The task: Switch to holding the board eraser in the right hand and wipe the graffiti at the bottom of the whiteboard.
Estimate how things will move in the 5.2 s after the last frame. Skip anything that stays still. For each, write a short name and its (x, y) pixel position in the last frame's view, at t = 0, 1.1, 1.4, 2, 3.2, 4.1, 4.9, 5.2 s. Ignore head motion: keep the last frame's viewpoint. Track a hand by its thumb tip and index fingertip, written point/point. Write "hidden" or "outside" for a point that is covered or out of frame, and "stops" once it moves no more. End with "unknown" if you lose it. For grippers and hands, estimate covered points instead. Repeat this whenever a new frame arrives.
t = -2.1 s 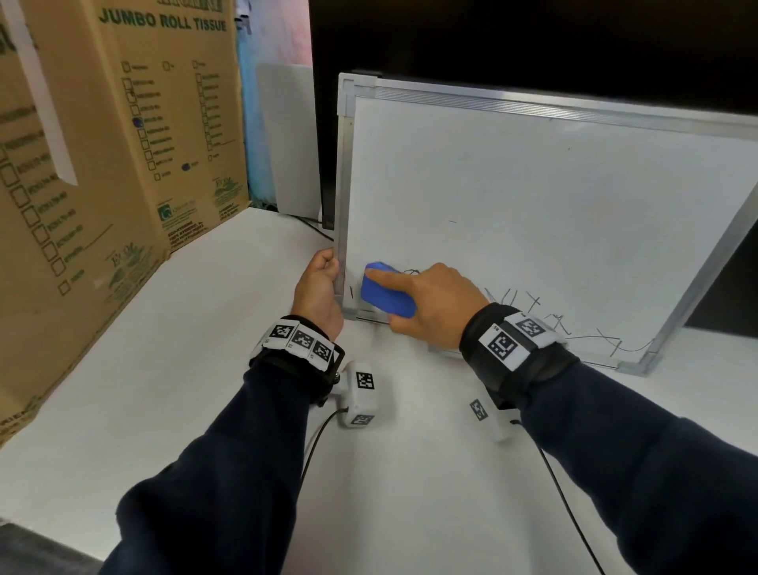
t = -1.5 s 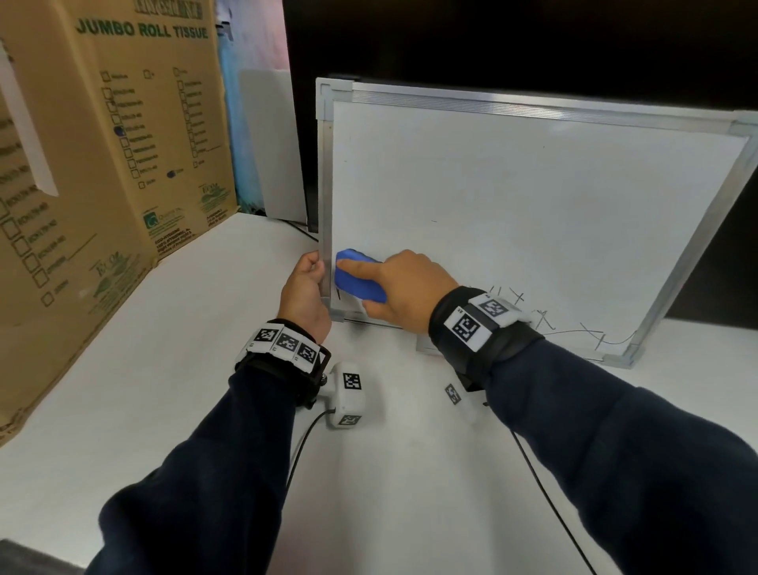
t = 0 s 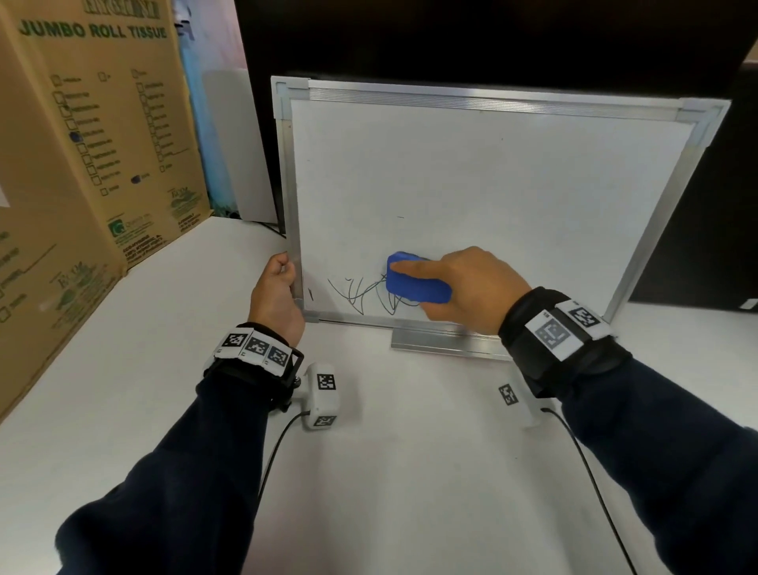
blue board eraser: (418, 279) (469, 288) (409, 285) (372, 284) (413, 289) (541, 299) (597, 308) (602, 319)
left hand: (292, 265)/(302, 255) (291, 266)/(302, 255) (292, 266)/(300, 256) (292, 266)/(300, 252) (289, 269)/(303, 262) (293, 266)/(305, 257) (597, 206)/(614, 114) (583, 193)/(614, 67)
right hand: (426, 301)/(396, 262) (474, 312)/(444, 272) (414, 305)/(385, 269) (379, 303)/(351, 267) (421, 308)/(390, 277) (539, 322)/(517, 277) (602, 333)/(582, 281) (600, 345)/(610, 295)

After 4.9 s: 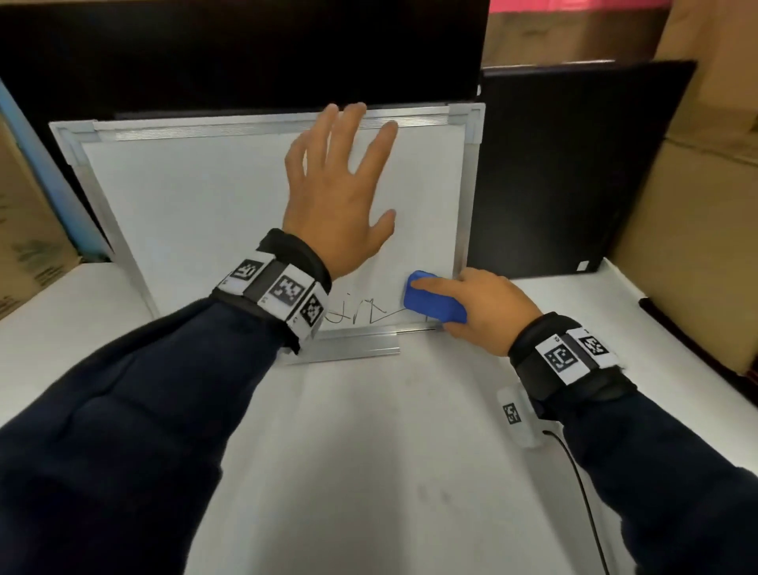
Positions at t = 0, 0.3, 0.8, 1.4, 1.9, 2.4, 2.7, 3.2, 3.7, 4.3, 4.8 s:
blue board eraser: (435, 298) (441, 306) (435, 330) (435, 333) (444, 342) (426, 346) (440, 338) (456, 314) (471, 304) (454, 314) (457, 310)
left hand: (393, 210)/(382, 130) (393, 198)/(377, 88) (389, 200)/(368, 110) stops
right hand: (442, 319)/(418, 275) (442, 331)/(444, 283) (418, 332)/(437, 302) (420, 333)/(439, 309) (425, 335)/(442, 313) (411, 339)/(431, 328) (422, 328)/(448, 320) (464, 334)/(458, 305) (480, 308)/(478, 303) (461, 321)/(472, 314) (465, 312)/(473, 314)

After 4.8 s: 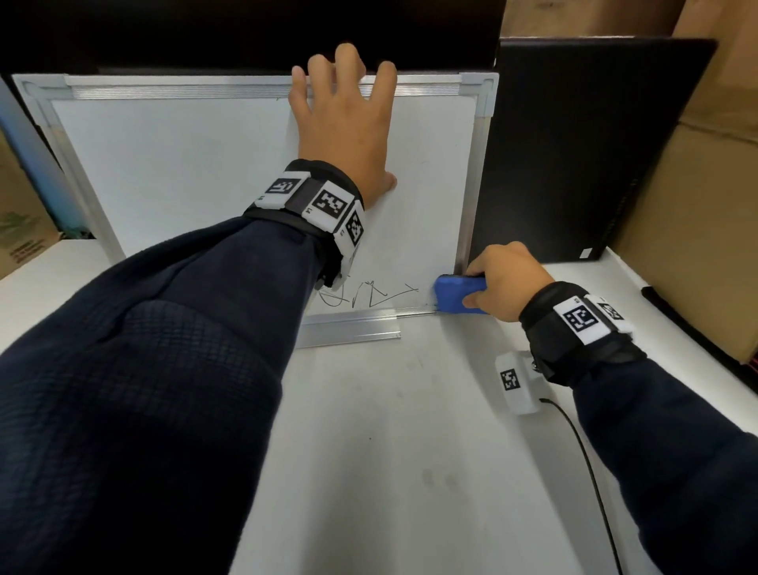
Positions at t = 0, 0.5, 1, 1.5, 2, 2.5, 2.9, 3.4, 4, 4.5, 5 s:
blue board eraser: (462, 294) (457, 297) (449, 294) (429, 296) (433, 294) (385, 300) (369, 301) (354, 303) (362, 292) (327, 304) (301, 308)
left hand: (391, 177)/(373, 79) (391, 177)/(373, 78) (391, 176)/(372, 79) (373, 173)/(371, 73) (352, 162)/(350, 58) (272, 150)/(236, 71) stops
right hand: (470, 297)/(479, 298) (459, 297)/(468, 297) (450, 294)/(454, 294) (430, 297)/(435, 295) (434, 296)/(439, 292) (392, 300)/(398, 289) (381, 299)/(384, 285) (362, 304)/(368, 289) (366, 291)/(375, 279) (336, 304)/(345, 289) (306, 309)/(314, 289)

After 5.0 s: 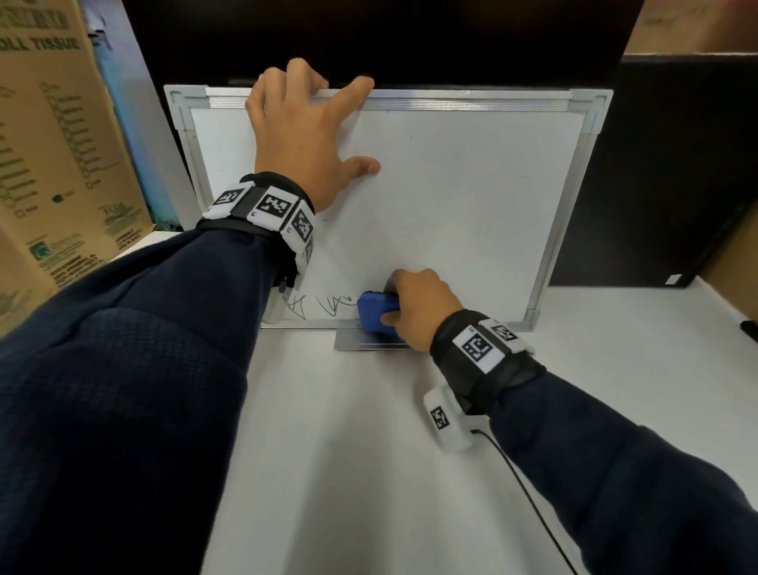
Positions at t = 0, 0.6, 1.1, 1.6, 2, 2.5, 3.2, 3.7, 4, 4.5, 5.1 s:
blue board eraser: (381, 312) (358, 314) (376, 313) (361, 312) (346, 312) (335, 311) (301, 310) (305, 300) (329, 297) (288, 315) (291, 317)
left hand: (381, 156)/(355, 85) (378, 158)/(358, 82) (231, 219)/(195, 194) (218, 240)/(223, 201) (238, 235)/(244, 224) (241, 236)/(242, 227) stops
right hand: (387, 313)/(393, 294) (365, 315)/(372, 297) (378, 315)/(393, 304) (363, 313)/(377, 302) (349, 314)/(362, 301) (341, 310)/(352, 298) (305, 311)/(321, 299) (307, 300)/(323, 288) (331, 296)/(345, 286) (290, 320)/(303, 304) (295, 321)/(308, 305)

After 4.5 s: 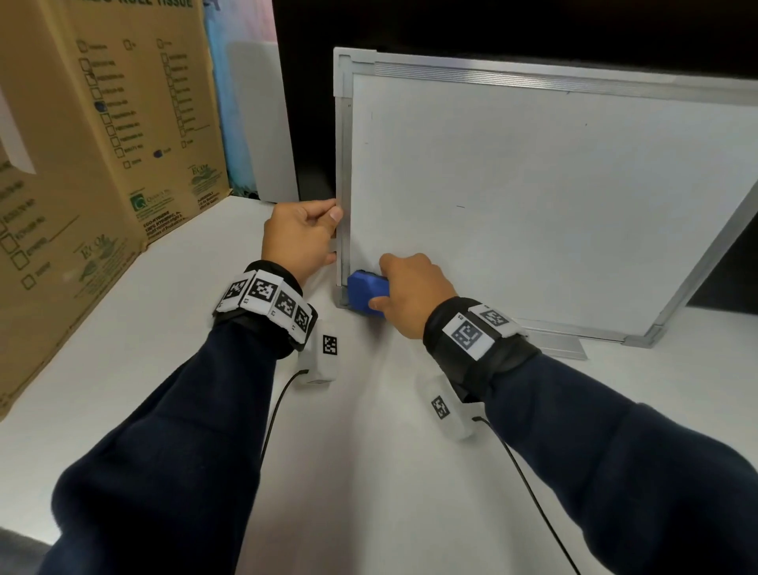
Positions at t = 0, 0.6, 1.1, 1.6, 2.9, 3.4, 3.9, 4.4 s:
blue board eraser: (371, 293) (372, 295) (474, 307) (425, 292) (547, 277) (601, 294) (521, 334) (520, 338)
left hand: (337, 209)/(337, 203) (336, 209)/(336, 202) (334, 208)/(336, 200) (333, 206)/(331, 198) (334, 206)/(334, 200) (332, 208)/(332, 200) (379, 215)/(363, 171) (489, 286)/(499, 289)
right hand: (372, 298)/(387, 283) (376, 299)/(390, 285) (476, 312)/(492, 300) (429, 295)/(443, 282) (544, 278)/(565, 269) (601, 294)/(618, 286) (524, 353)/(524, 314) (546, 353)/(516, 325)

